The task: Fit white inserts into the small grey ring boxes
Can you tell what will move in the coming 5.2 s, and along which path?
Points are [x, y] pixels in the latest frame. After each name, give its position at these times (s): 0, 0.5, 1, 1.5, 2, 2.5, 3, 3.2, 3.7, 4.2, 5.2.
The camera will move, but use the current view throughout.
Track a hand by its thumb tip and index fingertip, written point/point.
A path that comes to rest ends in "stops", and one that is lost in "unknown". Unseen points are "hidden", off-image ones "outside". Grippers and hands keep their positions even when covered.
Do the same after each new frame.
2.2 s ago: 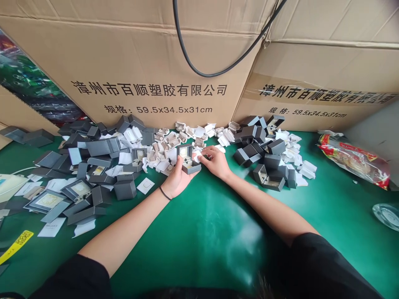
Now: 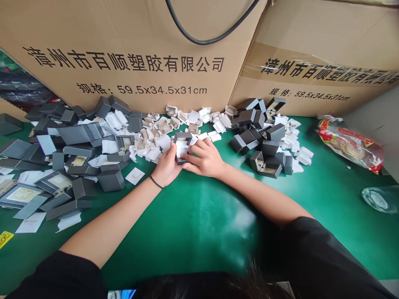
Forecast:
white box insert: [182, 149] [182, 150] [182, 150] [183, 148] [181, 148] [179, 148] [178, 148] [177, 148] [174, 146] [176, 144] [186, 145]
white box insert: hidden hidden hidden hidden hidden [203, 139] [203, 139] [203, 139] [201, 137] [199, 137] [187, 152]
left hand: [174, 141]/[187, 140] [178, 141]/[188, 140] [178, 143]/[187, 142] [182, 146]/[186, 142] [180, 148]/[179, 145] [180, 148]/[179, 145] [185, 149]/[182, 143] [184, 149]/[180, 142] [185, 148]/[184, 142] [175, 145]/[185, 141] [180, 144]/[187, 143]
right hand: [182, 168]/[183, 157] [180, 166]/[185, 158] [179, 171]/[186, 158] [180, 171]/[185, 159] [180, 174]/[183, 163] [180, 174]/[182, 160] [179, 172]/[183, 162] [180, 170]/[182, 163] [194, 137]/[198, 136] [200, 133]/[204, 135] [192, 142]/[185, 140]

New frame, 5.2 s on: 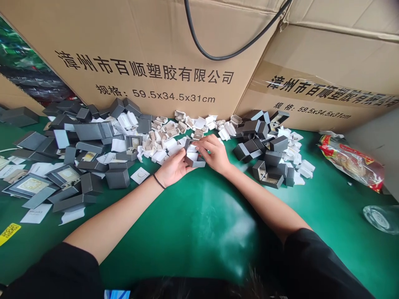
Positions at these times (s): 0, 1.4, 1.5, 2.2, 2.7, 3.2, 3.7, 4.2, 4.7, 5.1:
small grey ring box: [195, 154] [183, 175] [183, 178] [184, 164] [184, 162] [177, 158] [182, 157] [184, 161] stops
white box insert: [193, 156] [183, 178] [184, 180] [184, 166] [184, 163] [177, 157] [182, 156] [183, 161] stops
beige plastic insert shell: hidden hidden hidden [208, 145] [206, 145] [212, 144] [219, 138] hidden hidden hidden
white folded box insert: hidden hidden hidden [205, 144] [201, 152] [212, 168] [212, 168] [204, 152] [203, 153] [200, 154]
left hand: [187, 148]/[193, 147] [188, 160]/[200, 163] [189, 163]/[201, 165] [185, 150]/[194, 145] [185, 149]/[192, 148] [179, 146]/[187, 145] [183, 146]/[190, 144] [183, 148]/[189, 146] [190, 151]/[196, 152] [187, 150]/[194, 150]
right hand: [199, 146]/[192, 144] [175, 154]/[176, 148] [177, 152]/[177, 145] [212, 157]/[210, 143] [210, 160]/[207, 147] [215, 152]/[214, 143] [221, 144]/[220, 140] [206, 160]/[204, 151] [208, 160]/[203, 152] [203, 165]/[200, 153]

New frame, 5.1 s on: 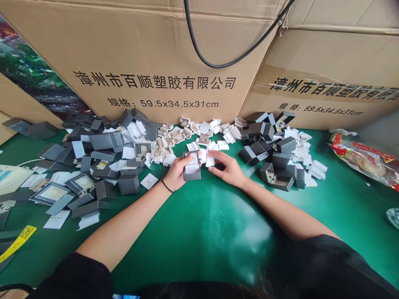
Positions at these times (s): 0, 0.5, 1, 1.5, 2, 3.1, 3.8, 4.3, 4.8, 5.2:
small grey ring box: [192, 166] [192, 168] [193, 172] [191, 170] [188, 169] [203, 164] [200, 161] stops
white folded box insert: [206, 158] [208, 159] [209, 160] [207, 160] [207, 158] [213, 152] [209, 158] [208, 161] stops
left hand: [194, 154]/[200, 154] [196, 156]/[201, 156] [198, 159]/[204, 159] [195, 157]/[202, 157] [193, 155]/[200, 156] [203, 171]/[202, 148] stops
right hand: [210, 169]/[206, 156] [211, 167]/[207, 153] [212, 167]/[208, 153] [208, 170]/[208, 151] [208, 168]/[207, 152] [215, 160]/[215, 148] [210, 166]/[209, 152] [209, 168]/[207, 155] [210, 170]/[208, 164] [208, 171]/[210, 164]

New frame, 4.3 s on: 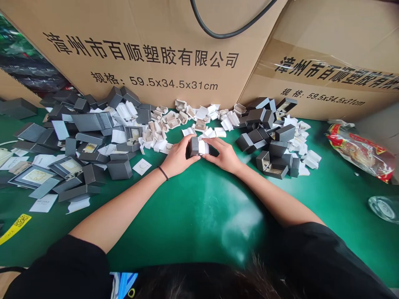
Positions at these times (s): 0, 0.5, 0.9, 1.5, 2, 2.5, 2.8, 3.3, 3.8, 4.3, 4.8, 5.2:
right hand: [204, 155]/[202, 141] [204, 157]/[203, 151] [203, 158]/[205, 151] [205, 159]/[203, 154] [203, 158]/[202, 151] [206, 160]/[201, 155] [204, 161]/[202, 156] [205, 161]/[203, 157] [205, 159]/[203, 154] [200, 160]/[198, 150] [202, 160]/[199, 156] [201, 160]/[198, 158]

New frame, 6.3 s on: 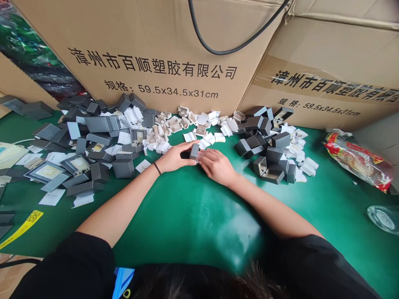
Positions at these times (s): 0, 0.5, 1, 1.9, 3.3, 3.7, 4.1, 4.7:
small grey ring box: [195, 152] [195, 152] [189, 152] [197, 149] [204, 145] [203, 148] [205, 149] [209, 160]
left hand: [197, 163]/[199, 141] [200, 163]/[200, 143] [193, 154]/[197, 140] [199, 156]/[198, 143] [200, 150]/[198, 150] [200, 151]/[198, 158] [200, 153]/[200, 145] [205, 167]/[208, 152]
right hand: [200, 164]/[196, 162] [199, 164]/[197, 162] [201, 154]/[202, 157] [202, 153]/[203, 161] [205, 149]/[204, 159] [205, 151]/[204, 159] [203, 153]/[202, 158] [203, 161]/[203, 150]

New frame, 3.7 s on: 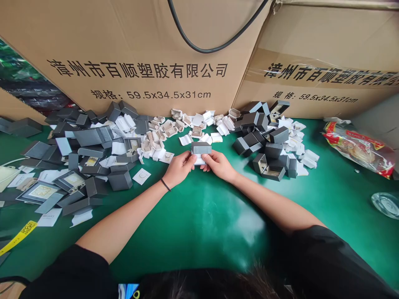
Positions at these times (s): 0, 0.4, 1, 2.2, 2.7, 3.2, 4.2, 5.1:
small grey ring box: [201, 151] [203, 151] [210, 162] [203, 151] [229, 144] [318, 91] hidden [282, 114]
small grey ring box: [133, 145] [133, 145] [133, 145] [133, 145] [133, 145] [133, 145] hidden [173, 154]
left hand: [197, 155]/[196, 161] [197, 157]/[197, 148] [204, 171]/[205, 156] [199, 166]/[200, 149] [216, 159]/[219, 135] [303, 106]/[302, 87] [133, 154]/[114, 135] [165, 168]/[173, 164]
right hand: [202, 154]/[202, 162] [201, 156]/[200, 161] [201, 165]/[200, 153] [200, 167]/[196, 149] [219, 142]/[214, 148] [311, 100]/[308, 92] [283, 111]/[287, 98] [188, 144]/[189, 149]

